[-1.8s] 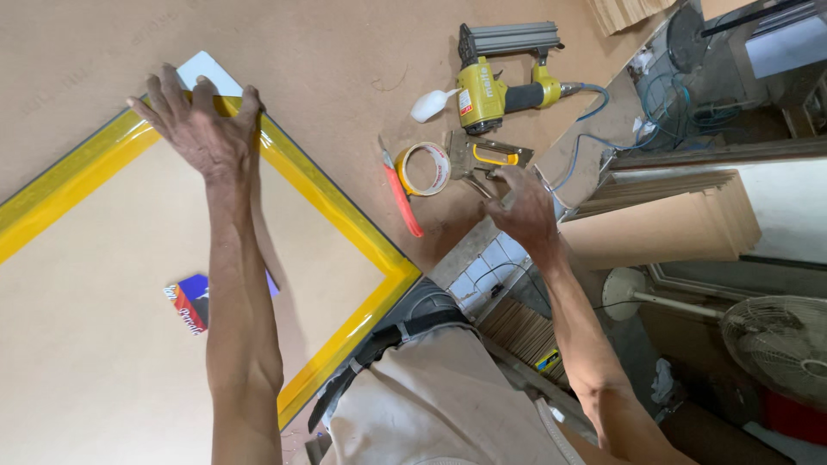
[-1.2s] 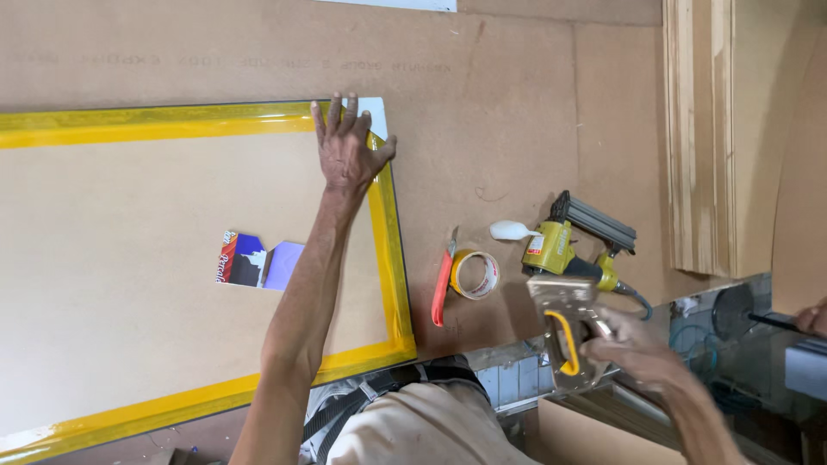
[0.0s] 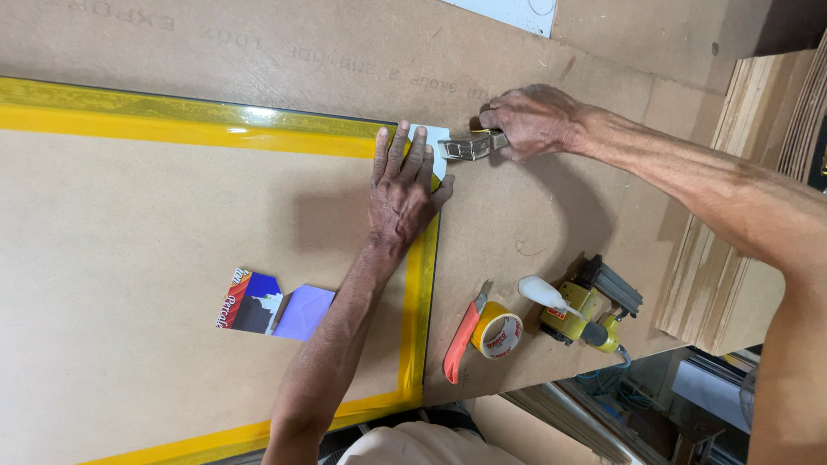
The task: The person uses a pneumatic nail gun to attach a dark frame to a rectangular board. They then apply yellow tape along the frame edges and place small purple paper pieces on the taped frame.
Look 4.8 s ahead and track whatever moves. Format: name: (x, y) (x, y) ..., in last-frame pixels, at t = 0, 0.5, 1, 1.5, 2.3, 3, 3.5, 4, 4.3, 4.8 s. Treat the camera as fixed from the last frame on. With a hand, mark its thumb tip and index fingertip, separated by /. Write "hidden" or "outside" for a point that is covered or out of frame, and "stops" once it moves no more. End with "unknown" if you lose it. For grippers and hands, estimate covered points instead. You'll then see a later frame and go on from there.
metal staple gun with yellow trim: (476, 145) (484, 132) (542, 235) stops
purple printed paper corner protector with white back: (275, 307) (275, 307) (275, 307) (265, 287) (315, 360) (341, 357) (361, 375) (429, 439) (438, 418) (417, 404)
left hand: (447, 176)/(428, 148) (448, 174)/(427, 144) (358, 416)/(339, 366) (298, 407)/(282, 364) (340, 365)/(296, 344) (362, 348)/(332, 334) (376, 386)/(348, 363) (401, 419)/(418, 401) (414, 421)/(427, 405) (393, 401)/(396, 390)
right hand: (503, 154)/(495, 135) (510, 154)/(503, 130) (491, 276)/(492, 229) (297, 279)/(305, 230) (333, 326)/(340, 276) (347, 313)/(347, 271) (361, 314)/(366, 279) (438, 368)/(439, 336) (450, 358)/(447, 340) (430, 343)/(427, 321)

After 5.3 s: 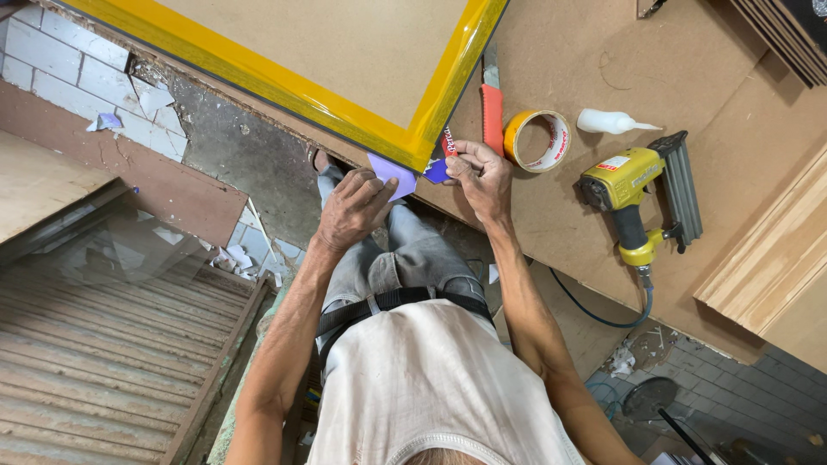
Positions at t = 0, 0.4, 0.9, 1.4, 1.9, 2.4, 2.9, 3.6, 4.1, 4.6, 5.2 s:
metal staple gun with yellow trim: (649, 6) (649, 6) (649, 6) (649, 6) (649, 6) (649, 6) (649, 6) (649, 6) (649, 6) (633, 12) (457, 225)
purple printed paper corner protector with white back: (415, 172) (416, 172) (416, 171) (418, 174) (424, 173) (420, 164) (422, 157) (429, 160) (434, 158) (431, 163) (430, 164)
left hand: (388, 203)/(395, 180) (389, 205)/(397, 181) (391, 204)/(397, 179) (392, 203)/(397, 181) (389, 200)/(403, 167) (390, 198)/(404, 177) (414, 163)/(412, 157) (415, 163)/(409, 156) (425, 160)/(417, 154) (425, 168)/(415, 159) (424, 169)/(414, 150)
right hand: (450, 159)/(453, 145) (451, 161)/(454, 147) (454, 162)/(456, 149) (455, 162)/(457, 150) (457, 172)/(455, 151) (435, 159)/(443, 149) (438, 157)/(443, 151) (490, 163)/(506, 138) outside (629, 35)/(648, 2) (473, 263)/(482, 246)

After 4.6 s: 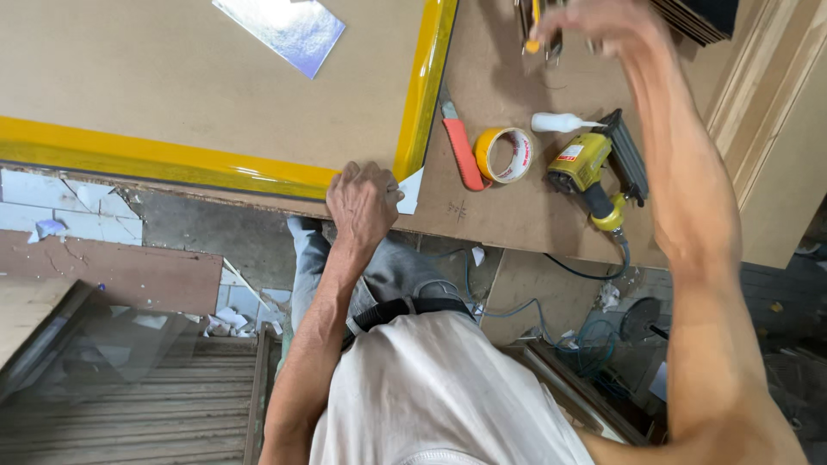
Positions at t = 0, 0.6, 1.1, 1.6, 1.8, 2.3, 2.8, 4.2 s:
metal staple gun with yellow trim: (543, 26) (440, 235) (439, 232) (435, 229) (439, 226) (521, 17) (504, 47) outside
purple printed paper corner protector: (282, 26) (282, 26) (282, 26) (282, 26) (282, 26) (282, 26) (292, 23) outside
left hand: (400, 195)/(389, 190) (398, 196)/(385, 181) (401, 193)/(390, 180) (404, 193)/(391, 180) (402, 190)/(389, 177) (337, 102)/(304, 75) (321, 58)/outside outside
right hand: (543, 41)/(550, 9) (463, 263)/(466, 246) (456, 261)/(457, 234) (450, 249)/(459, 240) (451, 247)/(461, 239) (526, 4)/(518, 1) (537, 20)/(528, 13) outside

